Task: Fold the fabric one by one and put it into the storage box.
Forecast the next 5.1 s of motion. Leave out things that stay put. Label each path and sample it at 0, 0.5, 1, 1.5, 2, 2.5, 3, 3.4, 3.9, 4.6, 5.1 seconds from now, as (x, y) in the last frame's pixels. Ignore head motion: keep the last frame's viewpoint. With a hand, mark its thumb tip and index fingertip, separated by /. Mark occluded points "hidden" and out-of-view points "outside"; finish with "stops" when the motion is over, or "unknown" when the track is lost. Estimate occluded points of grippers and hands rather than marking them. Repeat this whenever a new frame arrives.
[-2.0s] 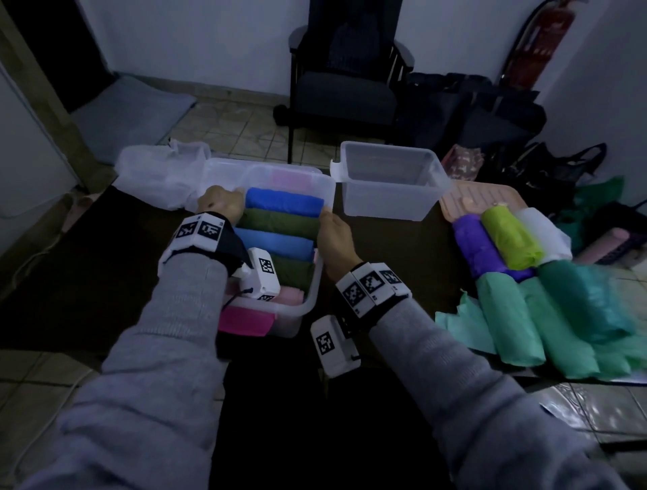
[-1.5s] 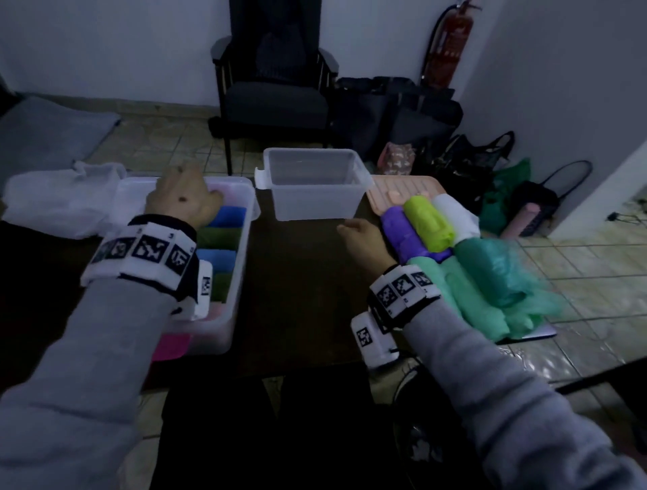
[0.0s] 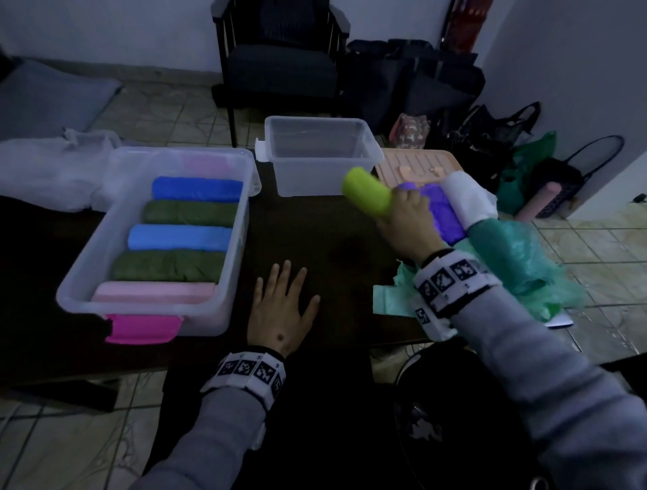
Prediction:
lime-green fabric roll: (376, 198) (334, 247) (328, 264) (330, 299) (329, 285) (326, 288) (333, 285) (330, 279) (331, 283) (333, 280) (330, 286)
left hand: (316, 292)/(304, 264) (314, 291)/(297, 262) (278, 265)/(274, 254) (319, 279)/(283, 268) (317, 240)/(301, 226) (328, 265)/(325, 255) (317, 264)/(320, 254) (308, 304)/(325, 279) (316, 302)/(326, 280) (313, 298)/(320, 284) (314, 301)/(328, 279)
right hand: (380, 217)/(396, 194) (327, 265)/(343, 227) (322, 291)/(322, 257) (336, 331)/(320, 300) (337, 321)/(321, 291) (334, 330)/(325, 294) (332, 328)/(330, 290) (333, 313)/(333, 272) (335, 309)/(333, 288) (329, 305)/(326, 274) (330, 295)/(334, 281)

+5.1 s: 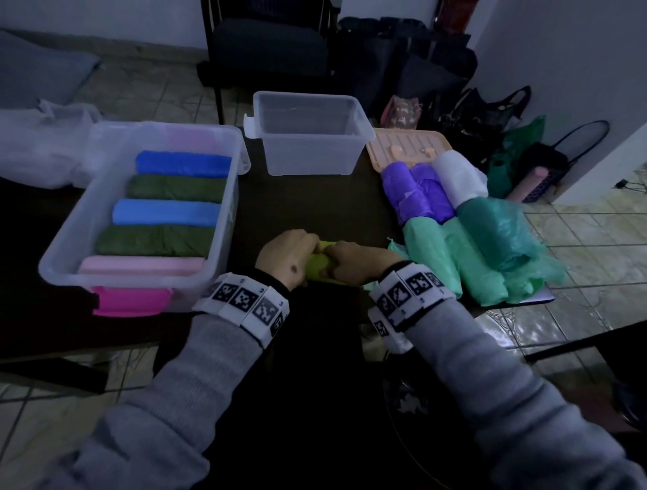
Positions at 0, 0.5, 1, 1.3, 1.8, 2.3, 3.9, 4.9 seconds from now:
lime-green fabric roll: (320, 264) (326, 266) (322, 268) (322, 266) (323, 263) (161, 176) (139, 244) (139, 244)
dark teal fabric roll: (497, 232) (497, 232) (497, 232) (497, 232) (497, 232) (497, 232) (497, 232) (488, 222)
left hand: (305, 277)/(319, 256) (309, 276)/(321, 254) (309, 276)/(321, 253) (305, 275)/(321, 252) (312, 253)/(320, 226) (62, 175)/(68, 183) (95, 205)/(104, 224) (347, 281)/(329, 252)
right hand: (321, 273)/(325, 259) (325, 284)/(325, 253) (318, 296)/(327, 252) (313, 285)/(325, 259) (316, 276)/(325, 252) (169, 205)/(189, 167) (212, 178)/(219, 184) (472, 231)/(493, 226)

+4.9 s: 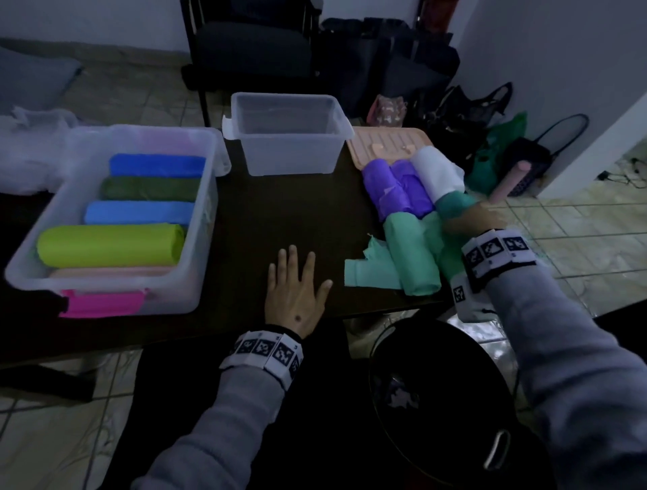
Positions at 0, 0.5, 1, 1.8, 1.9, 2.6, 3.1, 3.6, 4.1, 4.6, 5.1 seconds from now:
dark teal fabric roll: (465, 215) (425, 181) (328, 234) (299, 234) (299, 233) (295, 232) (292, 235) (286, 247) (299, 234) (288, 253) (297, 259)
left hand: (328, 278)/(310, 250) (327, 278)/(310, 249) (323, 281)/(297, 251) (257, 267)/(252, 243) (258, 268)/(251, 242) (257, 269)/(250, 245) (233, 247)/(229, 240) (294, 234)/(274, 238) (293, 192)/(289, 186) (298, 232)/(291, 214) (306, 250)/(310, 226)
right hand: (450, 224)/(471, 219) (407, 196)/(438, 175) (315, 253)/(335, 223) (303, 222)/(318, 196) (278, 226)/(322, 211) (317, 205)/(329, 178) (282, 272)/(284, 239) (302, 291)/(286, 271) (306, 299)/(282, 272) (306, 306)/(288, 272) (304, 317)/(288, 282)

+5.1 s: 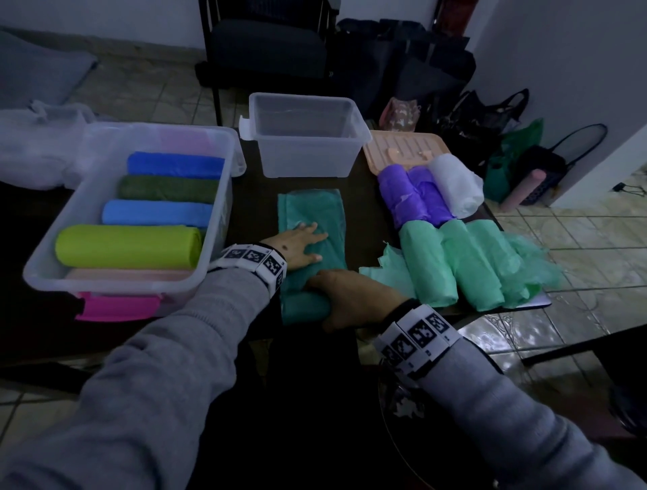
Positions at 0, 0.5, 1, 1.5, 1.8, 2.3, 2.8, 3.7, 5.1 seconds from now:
dark teal fabric roll: (311, 265) (311, 261) (314, 258) (315, 250) (315, 252) (315, 256) (315, 252) (317, 265) (315, 277)
left hand: (320, 256)/(324, 231) (314, 246)/(313, 225) (308, 280)/(309, 267) (305, 256)/(305, 262) (308, 293)/(309, 254) (322, 294)/(314, 273) (312, 288)/(313, 254) (311, 281)/(311, 263) (302, 289)/(306, 264)
right hand: (317, 325)/(301, 288) (314, 321)/(309, 283) (313, 296)/(311, 267) (324, 296)/(325, 269) (315, 294)/(319, 254) (317, 289)/(317, 265) (321, 278)/(315, 257) (318, 296)/(314, 257) (314, 306)/(312, 263)

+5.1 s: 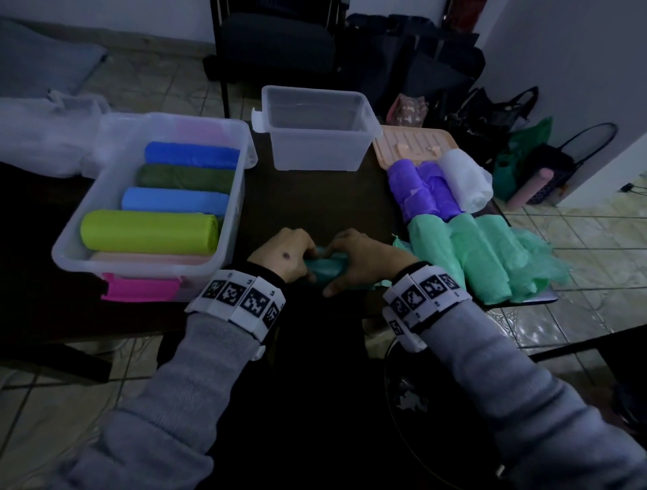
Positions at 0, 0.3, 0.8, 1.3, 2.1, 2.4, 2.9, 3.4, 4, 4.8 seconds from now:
dark teal fabric roll: (327, 267) (325, 268) (326, 266) (226, 136) (150, 192) (141, 199) (149, 197) (158, 199) stops
white fabric roll: (465, 180) (465, 180) (465, 180) (465, 180) (465, 180) (465, 180) (465, 180) (465, 180) (461, 169) (462, 155)
left hand: (314, 278)/(318, 254) (314, 276)/(319, 253) (319, 268)/(323, 245) (133, 99)/(137, 88) (82, 187)/(109, 207) (87, 187)/(109, 206) (94, 191)/(106, 206) (317, 188)/(318, 163) (358, 270)/(337, 241) (358, 271)/(338, 240)
right hand: (325, 295)/(323, 254) (319, 293)/(323, 262) (319, 282)/(325, 258) (212, 154)/(233, 143) (124, 198)/(140, 168) (118, 232)/(122, 169) (122, 225)/(126, 170) (354, 125)/(366, 114) (458, 171)/(459, 169) (459, 172)/(480, 168)

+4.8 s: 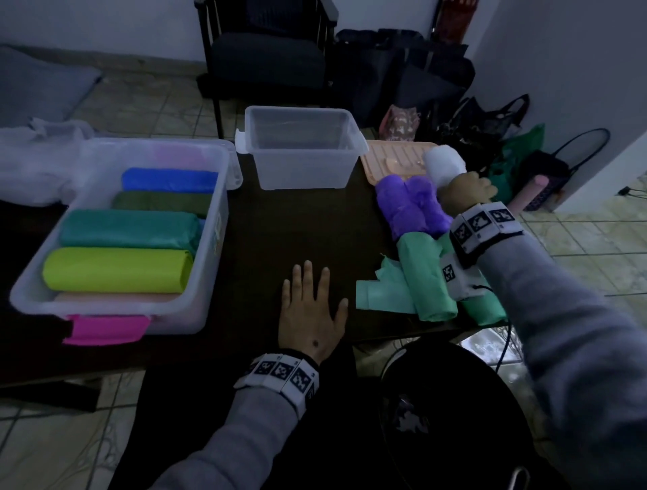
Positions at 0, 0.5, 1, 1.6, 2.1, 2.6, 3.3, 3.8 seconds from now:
white fabric roll: (449, 171) (332, 229) (315, 241) (297, 239) (314, 267) (314, 272) stops
left hand: (345, 294)/(324, 262) (337, 305)/(312, 266) (338, 274)/(308, 234) (273, 211)/(270, 221) (311, 241)/(317, 233) (314, 260)/(320, 236) (315, 267)/(312, 232) (304, 273)/(306, 271)
right hand: (446, 189)/(468, 183) (343, 245)/(356, 231) (344, 222)/(335, 236) (319, 262)/(297, 240) (312, 304)/(309, 270) (314, 311)/(304, 281) (306, 317)/(310, 289) (309, 302)/(312, 274)

